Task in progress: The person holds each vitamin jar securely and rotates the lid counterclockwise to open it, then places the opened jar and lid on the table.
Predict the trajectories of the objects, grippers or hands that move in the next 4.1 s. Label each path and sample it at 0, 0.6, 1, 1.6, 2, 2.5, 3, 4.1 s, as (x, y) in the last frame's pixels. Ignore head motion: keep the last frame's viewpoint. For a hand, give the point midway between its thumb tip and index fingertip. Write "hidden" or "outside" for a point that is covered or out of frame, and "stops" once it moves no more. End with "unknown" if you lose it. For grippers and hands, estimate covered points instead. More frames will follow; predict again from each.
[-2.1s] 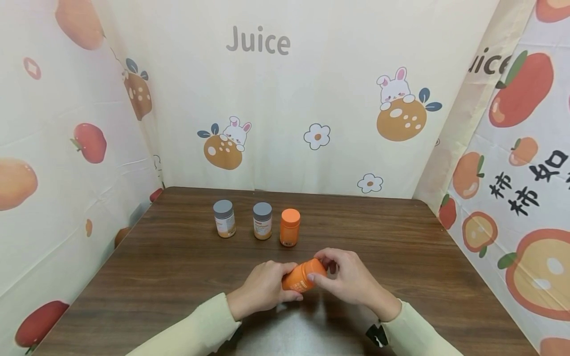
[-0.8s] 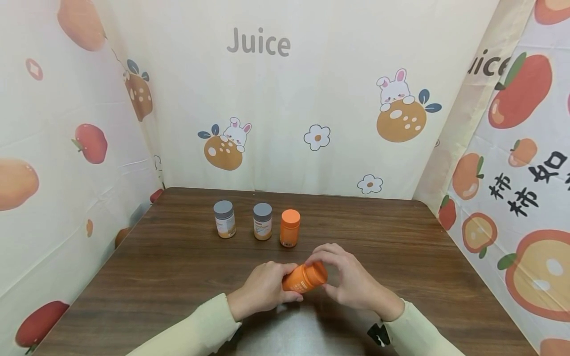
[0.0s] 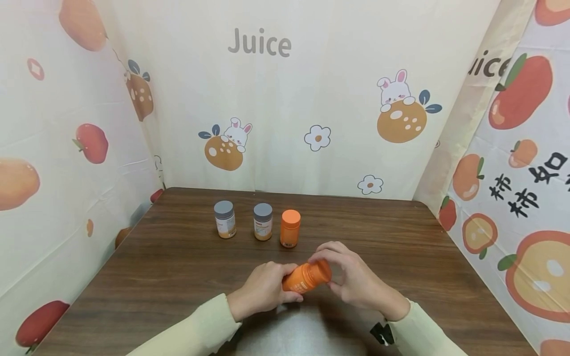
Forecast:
orange jar lid: (321, 271) (323, 269) (326, 267) (331, 263) (335, 261) (338, 259) (345, 253) (357, 248)
right hand: (320, 276) (323, 274) (324, 272) (331, 267) (334, 265) (337, 263) (345, 258) (358, 252)

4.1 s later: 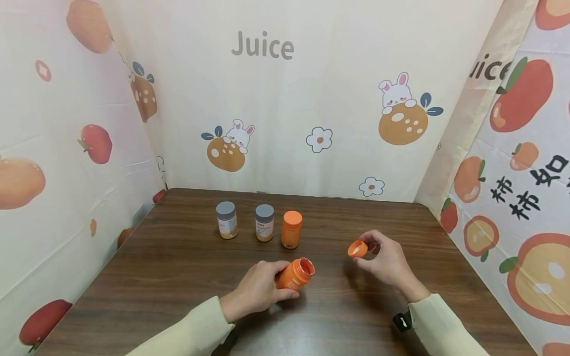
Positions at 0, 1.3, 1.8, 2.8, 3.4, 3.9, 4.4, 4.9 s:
orange vitamin jar: (295, 275) (291, 273) (291, 273) (289, 273) (285, 270) (279, 267) (273, 262) (264, 258)
orange jar lid: (358, 249) (368, 248) (367, 250) (368, 257) stops
left hand: (297, 284) (295, 283) (294, 283) (293, 283) (288, 280) (282, 276) (274, 272) (265, 267)
right hand: (360, 253) (370, 251) (371, 254) (373, 262) (368, 256) (362, 255) (357, 257) (352, 261)

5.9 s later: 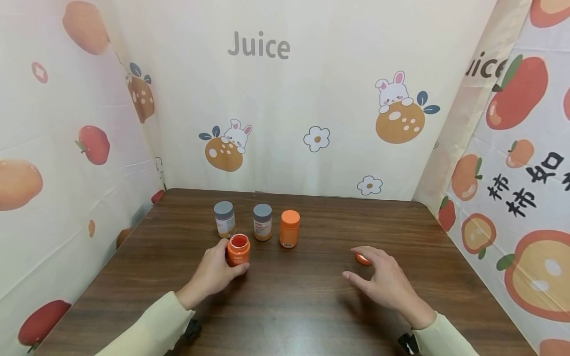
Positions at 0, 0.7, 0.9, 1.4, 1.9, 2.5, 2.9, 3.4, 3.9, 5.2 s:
orange vitamin jar: (239, 250) (223, 246) (217, 244) (208, 241) (199, 241) stops
left hand: (240, 257) (223, 253) (217, 252) (207, 250) (198, 249) (195, 249) (196, 240) (200, 226) (211, 219) (226, 218)

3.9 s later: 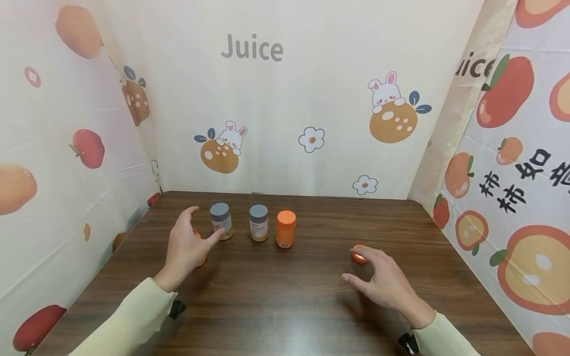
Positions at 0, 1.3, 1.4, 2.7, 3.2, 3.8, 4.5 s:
left hand: (207, 221) (222, 219) stops

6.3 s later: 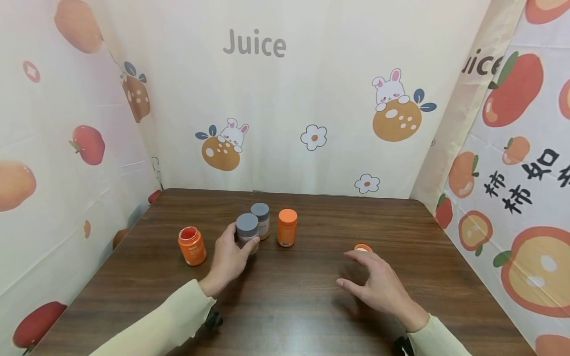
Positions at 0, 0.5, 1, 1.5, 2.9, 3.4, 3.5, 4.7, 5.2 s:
vitamin jar with gray lid: (248, 230) (255, 235) (260, 239) (265, 243) (277, 255) (282, 260) (284, 261) (293, 270) (295, 273)
left hand: (249, 232) (257, 238) (262, 242) (267, 246) (282, 260) (287, 265) (288, 266) (295, 275) (299, 280)
right hand: (342, 270) (341, 270) (340, 269) (336, 270) (326, 271) (321, 271) (320, 272) (310, 271) (305, 272)

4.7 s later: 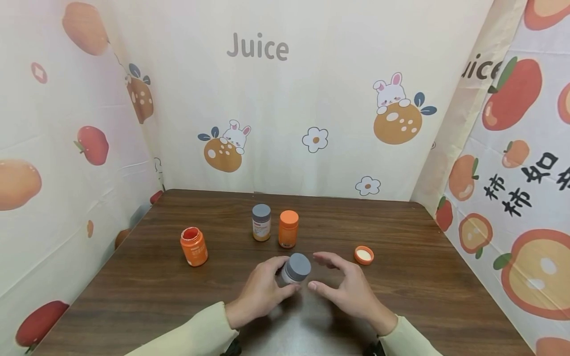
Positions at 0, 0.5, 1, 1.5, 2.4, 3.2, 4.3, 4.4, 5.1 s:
left hand: (297, 276) (300, 281) (303, 282) stops

